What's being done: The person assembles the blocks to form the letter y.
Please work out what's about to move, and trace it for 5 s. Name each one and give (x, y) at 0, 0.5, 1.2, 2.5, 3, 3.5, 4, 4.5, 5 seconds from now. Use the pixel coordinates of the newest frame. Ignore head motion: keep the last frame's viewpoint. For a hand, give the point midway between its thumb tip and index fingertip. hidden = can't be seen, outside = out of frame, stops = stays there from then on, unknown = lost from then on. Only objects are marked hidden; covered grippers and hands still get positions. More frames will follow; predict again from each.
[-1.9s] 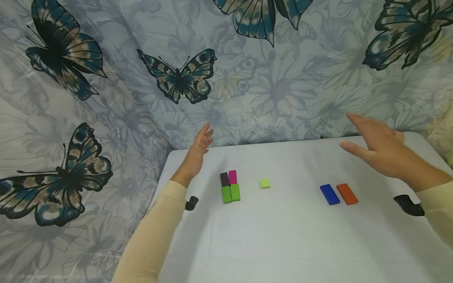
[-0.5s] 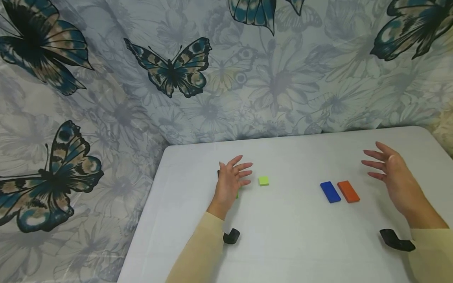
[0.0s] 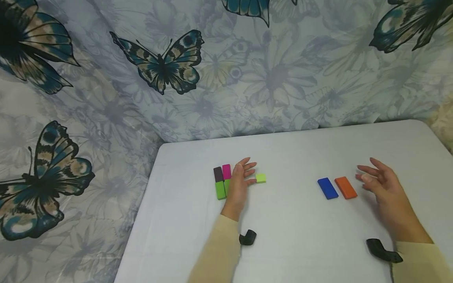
orange rectangular block: (345, 187) (345, 187) (347, 185) (349, 182) (348, 177) (337, 167) (317, 164) (298, 164) (285, 174)
left hand: (253, 162) (271, 175) (273, 181) stops
right hand: (374, 168) (360, 177) (354, 187) (358, 184) (357, 179) (347, 170) (327, 165) (306, 166) (292, 175)

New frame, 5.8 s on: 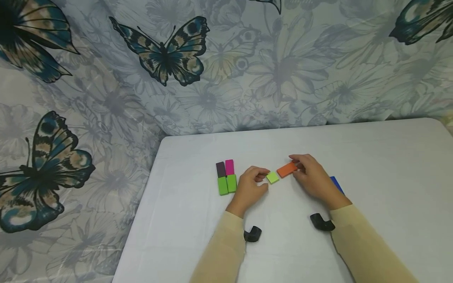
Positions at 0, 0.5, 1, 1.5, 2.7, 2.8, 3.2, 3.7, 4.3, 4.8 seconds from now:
left hand: (274, 178) (276, 178) (277, 179) (278, 179) (293, 189) (296, 195) (293, 198) stops
right hand: (299, 165) (297, 166) (296, 167) (296, 167) (304, 161) (307, 161) (324, 156) (343, 153) (354, 159) (347, 174)

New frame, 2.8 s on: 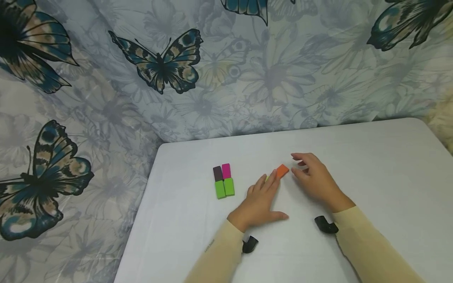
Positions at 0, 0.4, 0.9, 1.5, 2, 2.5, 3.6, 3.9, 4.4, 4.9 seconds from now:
blue rectangular block: (326, 185) (326, 185) (326, 185) (326, 185) (326, 185) (326, 185) (325, 185) (326, 183) (329, 177) (329, 174)
right hand: (300, 162) (316, 157) (332, 153) (343, 159) (338, 173) (332, 183) (331, 187) (332, 183) (336, 178) (338, 175)

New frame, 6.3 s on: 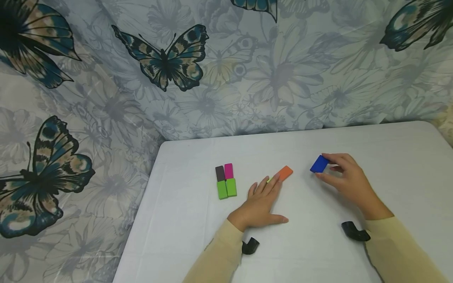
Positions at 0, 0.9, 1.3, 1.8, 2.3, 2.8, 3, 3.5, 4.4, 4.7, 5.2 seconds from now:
blue rectangular block: (319, 164) (302, 159) (299, 160) (298, 162) stops
right hand: (327, 165) (309, 159) (306, 159) (309, 158) (308, 162) (308, 162) (308, 162) (308, 162) (310, 161) (311, 162) (312, 167)

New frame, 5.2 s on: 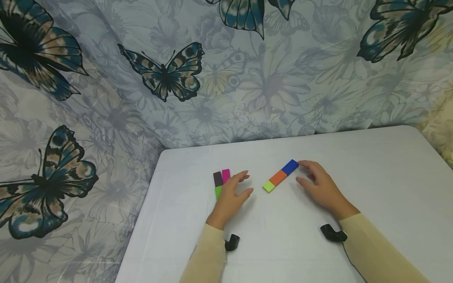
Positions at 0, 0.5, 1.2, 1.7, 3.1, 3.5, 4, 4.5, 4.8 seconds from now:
left hand: (256, 181) (226, 175) (223, 176) (223, 177) (218, 177) (218, 178) (217, 176) (216, 174) (224, 173)
right hand: (304, 170) (300, 178) (280, 195) (279, 199) unknown

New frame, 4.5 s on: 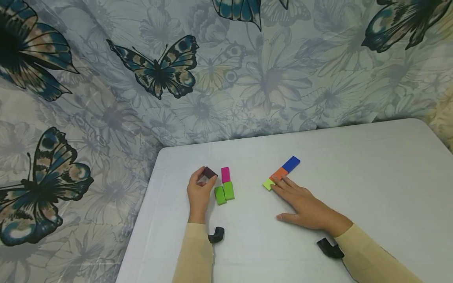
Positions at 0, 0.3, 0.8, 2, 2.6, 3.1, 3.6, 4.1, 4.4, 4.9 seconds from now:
dark brown rectangular block: (209, 173) (216, 171) (233, 172) (254, 171) (255, 172) (256, 173) (259, 173) stops
left hand: (216, 172) (223, 171) (241, 171) (262, 170) (261, 173) (259, 171) (262, 171) stops

